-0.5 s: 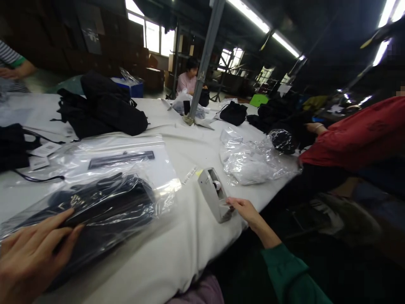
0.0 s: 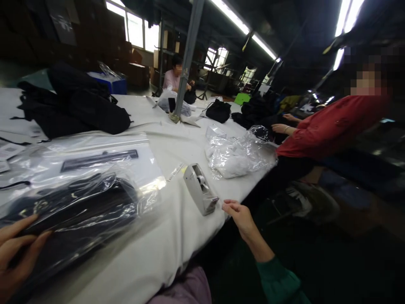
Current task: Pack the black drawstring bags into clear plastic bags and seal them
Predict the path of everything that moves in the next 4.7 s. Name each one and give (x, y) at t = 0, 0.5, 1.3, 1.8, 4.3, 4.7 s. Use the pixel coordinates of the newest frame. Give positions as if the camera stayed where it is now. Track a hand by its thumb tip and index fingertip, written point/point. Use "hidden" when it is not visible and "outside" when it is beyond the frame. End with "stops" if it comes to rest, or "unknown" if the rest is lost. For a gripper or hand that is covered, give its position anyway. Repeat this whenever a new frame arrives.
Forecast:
black bag in clear plastic wrap: hidden (67, 224) (52, 223) (52, 220) hidden (57, 227)
piece of clear tape: (220, 204) (220, 209) (95, 196) (80, 190) hidden hidden
piece of clear tape: hidden hidden hidden hidden (220, 209) (192, 207)
right hand: (221, 205)/(222, 208) (216, 212)/(216, 214) (103, 196)/(112, 195) (106, 195)/(99, 177) (219, 205)/(219, 213) (187, 209)/(189, 210)

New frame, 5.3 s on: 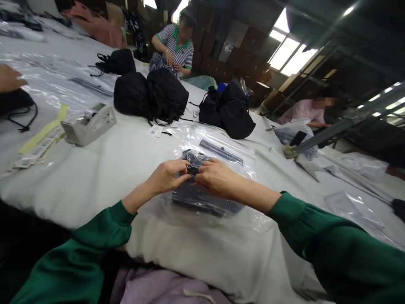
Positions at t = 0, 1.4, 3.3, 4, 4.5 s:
black bag in clear plastic wrap: (206, 186) (206, 187) (208, 206) (215, 206) (215, 206)
yellow-backed barcode label strip: (277, 213) (277, 213) (280, 209) (278, 206) (281, 189)
left hand: (189, 174)/(185, 177) (177, 171)/(178, 162) (243, 192)/(242, 183) (272, 184)/(268, 182) (295, 182)/(280, 181)
right hand: (198, 183)/(202, 184) (210, 175)/(206, 159) (275, 210)/(275, 213) (277, 208)/(281, 210) (283, 185)/(274, 194)

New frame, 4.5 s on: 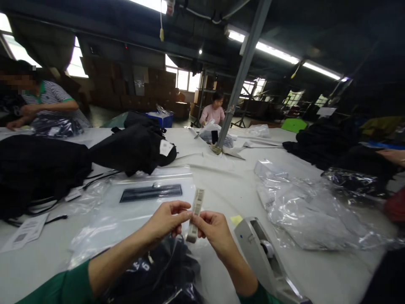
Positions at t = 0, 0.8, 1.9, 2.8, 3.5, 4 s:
black bag in clear plastic wrap: (155, 274) (155, 274) (155, 274) (155, 274) outside outside
yellow-backed barcode label strip: (196, 215) (190, 222) (221, 232) hidden (190, 215) (190, 215)
white barcode sticker: hidden hidden (255, 223) (175, 251) (148, 252) (103, 279)
left hand: (193, 209)/(189, 208) (190, 222)/(191, 225) (234, 217)/(227, 217) (175, 257)/(176, 260) outside outside
right hand: (192, 213)/(193, 225) (192, 227)/(188, 220) (260, 226)/(256, 223) (173, 247)/(178, 256) (148, 245)/(153, 249) (114, 265)/(128, 271)

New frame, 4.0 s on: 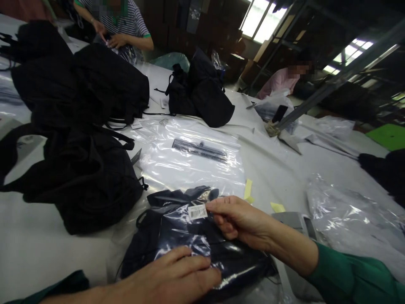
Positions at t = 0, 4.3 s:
black drawstring bag: (89, 182) outside
right hand: (207, 206)/(221, 217) (226, 262)/(225, 225)

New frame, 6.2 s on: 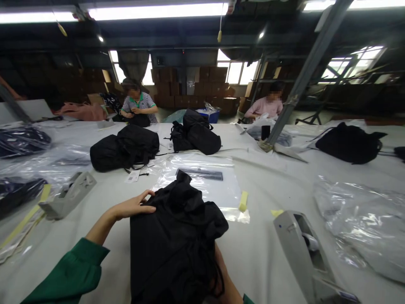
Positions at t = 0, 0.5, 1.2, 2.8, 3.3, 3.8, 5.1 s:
black drawstring bag: (177, 245) (191, 268) (195, 264) (201, 249) stops
yellow-backed barcode label strip: (244, 201) (244, 201) (244, 201) (255, 196) (264, 200) stops
left hand: (155, 207)/(157, 197) (169, 253)/(170, 237) (197, 248)/(205, 233) unknown

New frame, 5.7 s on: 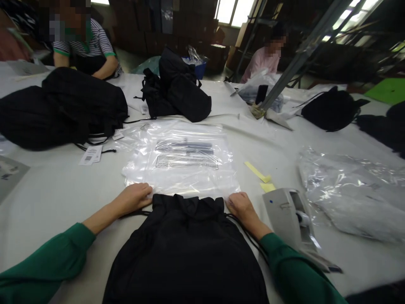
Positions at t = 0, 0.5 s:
clear plastic bag with printed panel: (187, 171) (189, 190)
left hand: (153, 195)/(148, 195) (158, 223)/(157, 227)
right hand: (226, 196)/(232, 202) (232, 209)/(233, 222)

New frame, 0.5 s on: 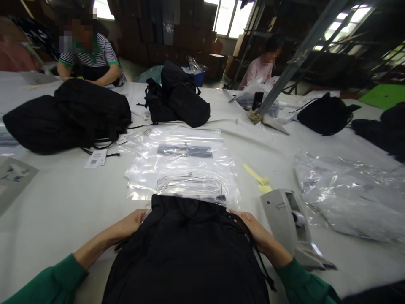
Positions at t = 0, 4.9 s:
black drawstring bag: (187, 258) (187, 209)
clear plastic bag with printed panel: (189, 190) (189, 218)
left hand: (159, 224)/(158, 228) (133, 233)/(127, 210)
right hand: (230, 210)/(231, 223) (223, 235)/(239, 213)

